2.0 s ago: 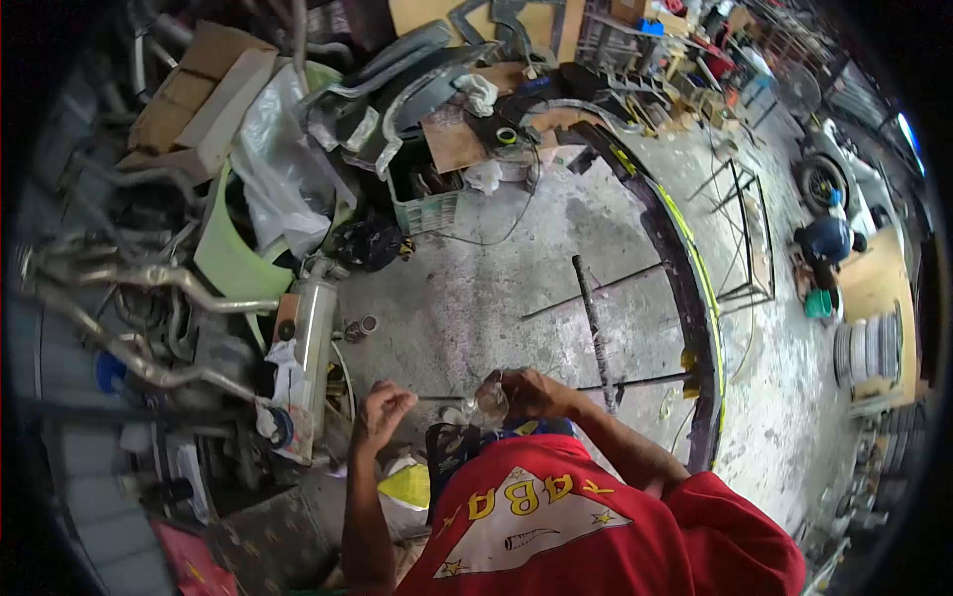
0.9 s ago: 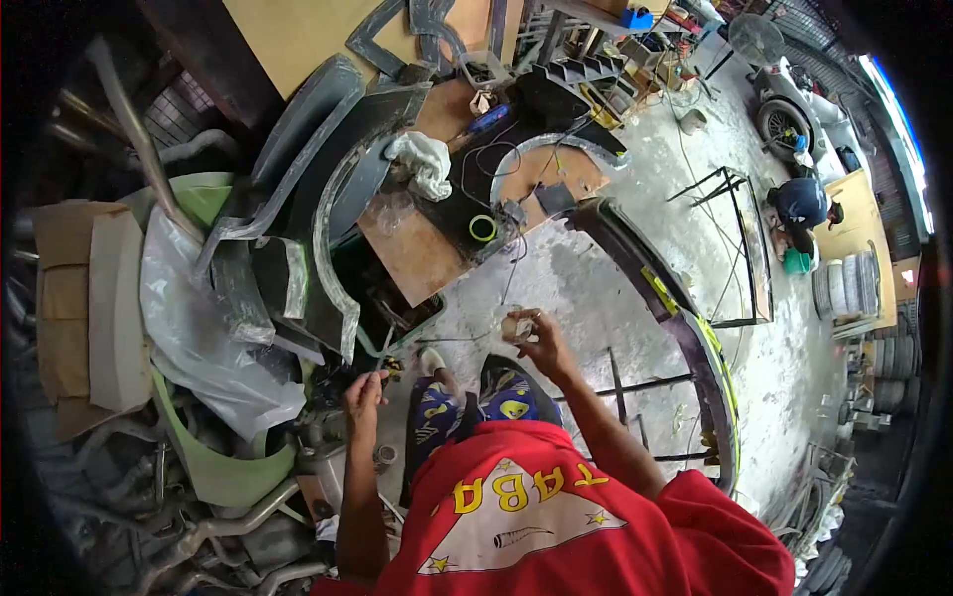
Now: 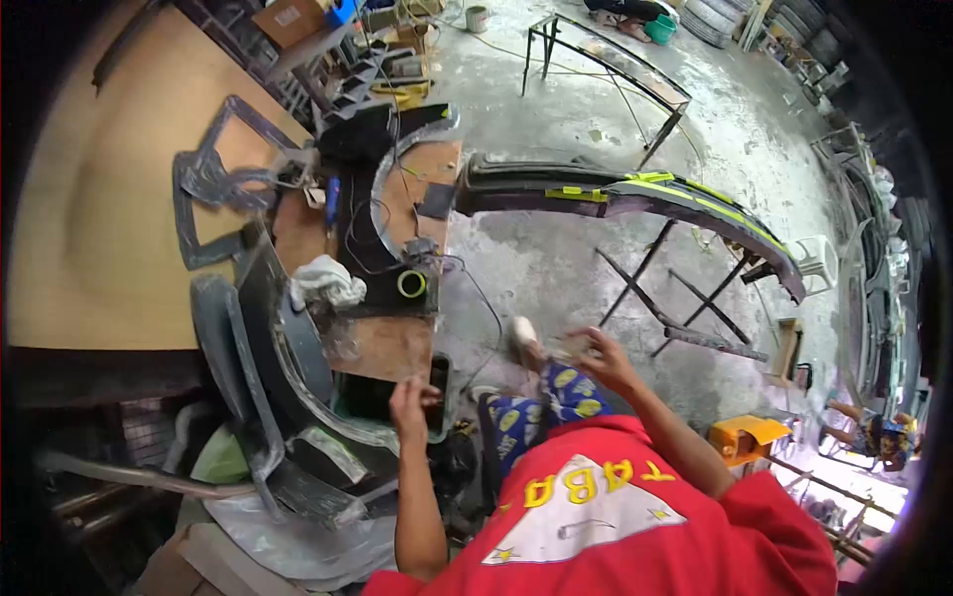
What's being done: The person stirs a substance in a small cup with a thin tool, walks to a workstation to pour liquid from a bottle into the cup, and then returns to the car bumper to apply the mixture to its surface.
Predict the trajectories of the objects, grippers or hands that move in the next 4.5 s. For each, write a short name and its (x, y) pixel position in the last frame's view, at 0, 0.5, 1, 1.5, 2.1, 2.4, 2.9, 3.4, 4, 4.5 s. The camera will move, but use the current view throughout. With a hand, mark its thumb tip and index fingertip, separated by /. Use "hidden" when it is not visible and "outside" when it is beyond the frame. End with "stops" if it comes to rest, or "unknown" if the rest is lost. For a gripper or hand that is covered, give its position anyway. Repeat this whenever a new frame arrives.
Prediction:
thin dark stirring stick: (601, 386) (698, 326) (831, 362) hidden hidden hidden hidden (808, 141) (753, 95) (740, 84)
clear plastic cup with yellowish residue: (567, 355) (724, 405) (826, 447) (850, 421) (883, 320) (881, 260) (860, 189) (810, 86) (723, 30) (626, 31)
left hand: (418, 375)/(425, 374) (694, 352)/(688, 357) (827, 375)/(822, 377) (864, 325)/(862, 324) (863, 258)/(859, 258) (850, 228)/(847, 231) (834, 157)/(830, 160) (811, 142)/(809, 142) (758, 97)/(754, 97) (743, 80)/(740, 81)
right hand: (567, 356)/(563, 335) (725, 413)/(729, 398) (823, 450)/(828, 447) (850, 420)/(852, 421) (884, 322)/(885, 318) (881, 261)/(881, 256) (860, 189)/(859, 185) (812, 91)/(809, 85) (727, 30)/(720, 30) (633, 35)/(624, 32)

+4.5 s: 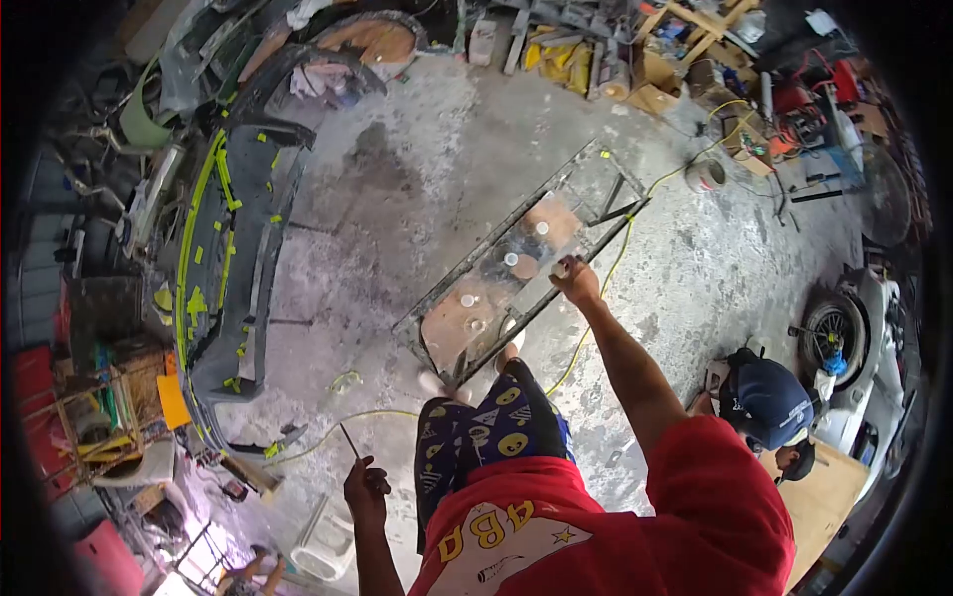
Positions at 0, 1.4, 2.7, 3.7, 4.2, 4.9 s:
thin dark stirring stick: (350, 443) (376, 461) (382, 447) (385, 458) (385, 460) (382, 451)
clear plastic cup with yellowish residue: (561, 268) (538, 255) stops
clear plastic cup with stained bottom: (476, 325) (498, 310) (514, 282) stops
clear plastic cup with white bottom: (511, 259) (511, 259) (511, 259) (491, 254) stops
clear plastic cup with white bottom: (542, 228) (542, 228) (542, 228) (542, 228) (539, 224) (561, 227)
left hand: (355, 457)/(370, 455) (383, 476)/(399, 472) (391, 463)/(406, 460) stops
right hand: (550, 279)/(559, 264) (488, 319)/(503, 288) (537, 263)/(537, 238) (486, 260)/(485, 240) (532, 228)/(536, 209) (559, 219)/(560, 215)

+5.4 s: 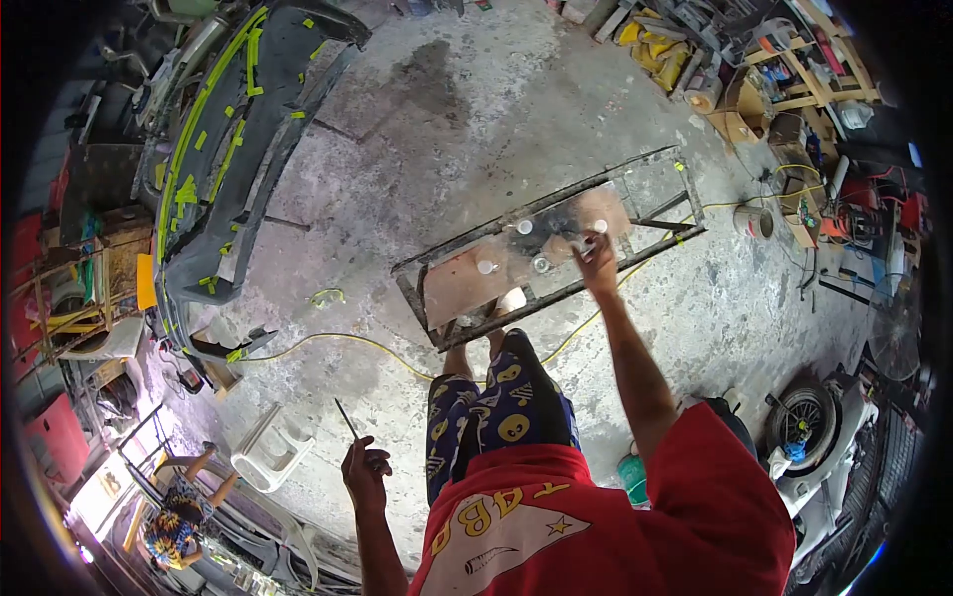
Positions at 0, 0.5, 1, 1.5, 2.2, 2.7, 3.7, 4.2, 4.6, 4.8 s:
thin dark stirring stick: (345, 419) (357, 416) (360, 414) (362, 401) (348, 439) (307, 443) (184, 480) (150, 447) hidden hidden
clear plastic cup with white bottom: (485, 267) (485, 267) (485, 267) (485, 267) (485, 264) (396, 407) (197, 431) (134, 388) (126, 389) (110, 379)
left hand: (354, 439)/(370, 436) (364, 436)/(381, 435) (366, 435)/(381, 436) (369, 424)/(385, 422) (359, 457)/(375, 451) (319, 475)/(338, 467) (193, 494)/(201, 489) (156, 458)/(162, 455) (131, 433)/(136, 431) (111, 400)/(113, 397)
right hand: (570, 246)/(584, 229) (532, 277)/(553, 259) (544, 275)/(558, 261) (539, 272)/(559, 256) (481, 276)/(484, 244) (396, 423)/(386, 398) (197, 444)/(193, 431) (133, 399)/(130, 387) (123, 399)/(123, 386) (109, 391)/(109, 378)

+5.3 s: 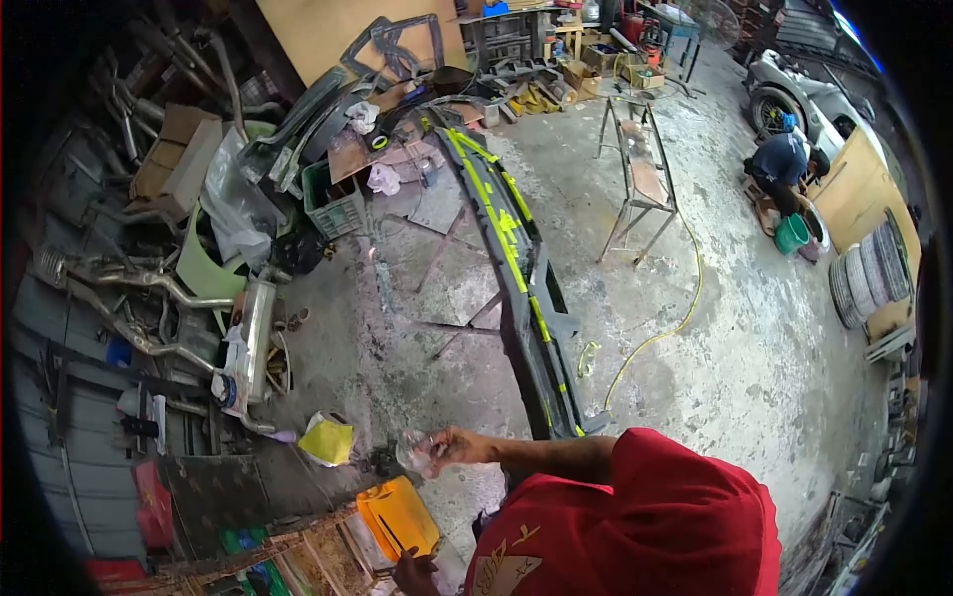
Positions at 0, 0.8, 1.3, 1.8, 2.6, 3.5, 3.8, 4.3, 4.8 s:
thin dark stirring stick: hidden (249, 384) (247, 278) (258, 200) hidden (306, 164) (298, 218) (301, 392) (481, 488)
clear plastic cup with white bottom: (415, 450) (333, 336) (284, 264) (309, 205) (330, 192) (299, 218) (268, 286) (252, 461) (368, 586)
left hand: (412, 553)/(418, 548) (247, 399)/(262, 402) (225, 294)/(233, 295) (255, 209)/(260, 213) (302, 153)/(304, 160) (290, 173)/(294, 178) (281, 223)/(286, 227) (283, 391)/(287, 388) (462, 500)/(459, 495)
right hand: (433, 470)/(417, 454) (322, 344)/(331, 332) (279, 267)/(288, 259) (300, 205)/(313, 201) (323, 190)/(335, 188) (288, 216)/(300, 221) (263, 280)/(277, 287) (251, 454)/(265, 462) (376, 577)/(385, 584)

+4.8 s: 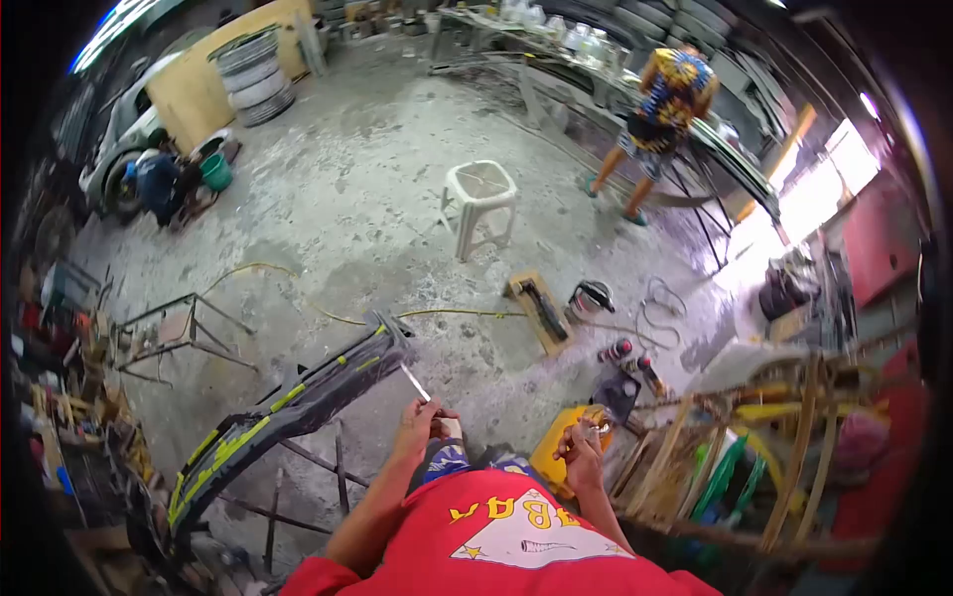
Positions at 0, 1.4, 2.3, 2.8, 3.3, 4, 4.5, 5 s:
thin dark stirring stick: (415, 383) (297, 78) (400, 22) (468, 8) (511, 8) (536, 19) (537, 18) (551, 19)
clear plastic cup with white bottom: (594, 426) (380, 65) (414, 21) (467, 8) (510, 10) (537, 18) (538, 17) (549, 19)
large plastic jug of pinkish liquid with a rag on its handle: hidden (573, 37) (573, 37) (573, 37) (573, 37) (574, 38) (572, 33) (570, 8)
left hand: (435, 394)/(436, 400) (300, 82)/(302, 87) (398, 23)/(399, 26) (469, 8)/(472, 9) (511, 7)/(515, 9) (578, 25)/(578, 25) (574, 18)/(574, 21) outside
right hand: (576, 426)/(581, 414) (376, 66)/(378, 68) (411, 20)/(414, 21) (463, 7)/(467, 8) (507, 8)/(511, 11) (534, 17)/(540, 21) (537, 16)/(542, 21) (545, 17)/(550, 20)

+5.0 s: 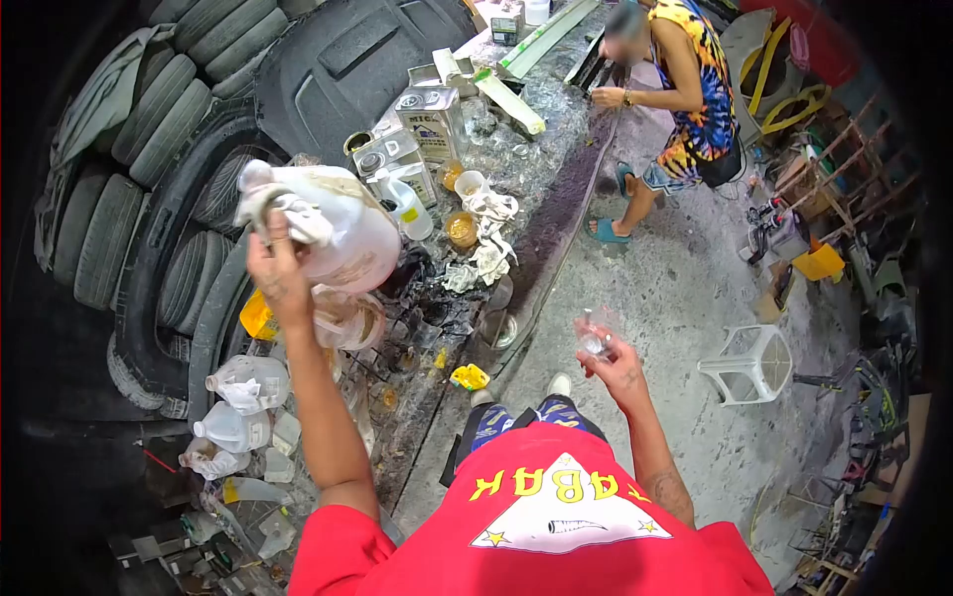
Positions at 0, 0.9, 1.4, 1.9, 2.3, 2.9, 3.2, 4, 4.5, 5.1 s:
thin dark stirring stick: (585, 325) hidden hidden hidden hidden hidden hidden hidden (595, 316) (632, 365)
clear plastic cup with white bottom: (597, 335) (472, 382) (459, 408) (455, 419) (457, 423) (469, 417) (490, 389) (522, 365) (612, 331) (654, 379)
large plastic jug of pinkish liquid with a rag on its handle: (331, 231) (380, 472) (358, 499) (351, 511) (350, 517) (368, 508) (399, 470) (433, 444) (388, 335) (362, 234)
left hand: (274, 210)/(289, 213) (444, 443)/(422, 435) (440, 453)/(412, 456) (438, 464)/(411, 464) (437, 469)/(414, 469) (449, 471)/(424, 470) (449, 466)/(436, 453) (476, 443)/(474, 427) (334, 289)/(342, 292) (345, 197)/(347, 206)
right hand: (579, 356)/(580, 328) (482, 393)/(466, 367) (469, 417)/(455, 397) (465, 428)/(454, 410) (468, 434)/(455, 414) (483, 430)/(464, 409) (494, 413)/(476, 383) (522, 394)/(503, 364) (602, 355)/(592, 325) (629, 382)/(638, 356)

